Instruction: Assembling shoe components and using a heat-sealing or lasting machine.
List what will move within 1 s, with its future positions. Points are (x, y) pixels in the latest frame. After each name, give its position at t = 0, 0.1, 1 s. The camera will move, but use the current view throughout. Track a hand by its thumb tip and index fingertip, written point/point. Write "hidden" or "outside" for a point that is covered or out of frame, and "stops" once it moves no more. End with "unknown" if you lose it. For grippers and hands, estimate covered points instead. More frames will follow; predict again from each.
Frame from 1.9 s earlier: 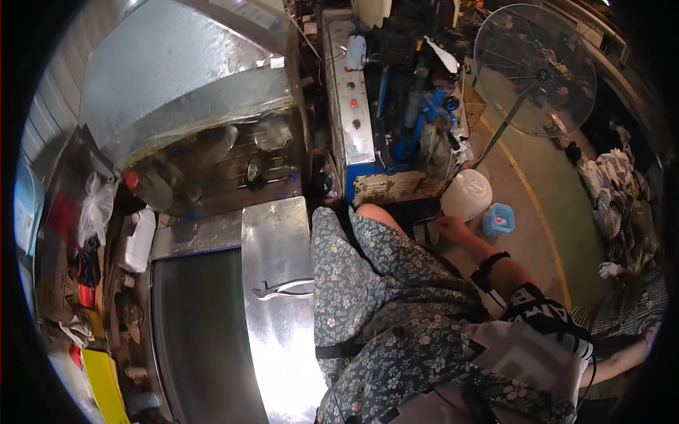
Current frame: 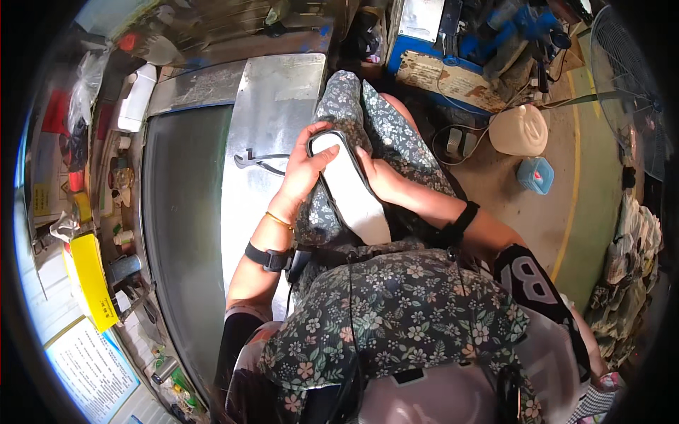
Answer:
black shoe with white insole: (349, 188) (348, 182) (324, 176)
left hand: (338, 148)/(330, 126) (337, 141)/(330, 120) (308, 169)/(292, 159)
right hand: (357, 146)/(344, 165) (352, 153)/(355, 160) (326, 169)/(342, 128)

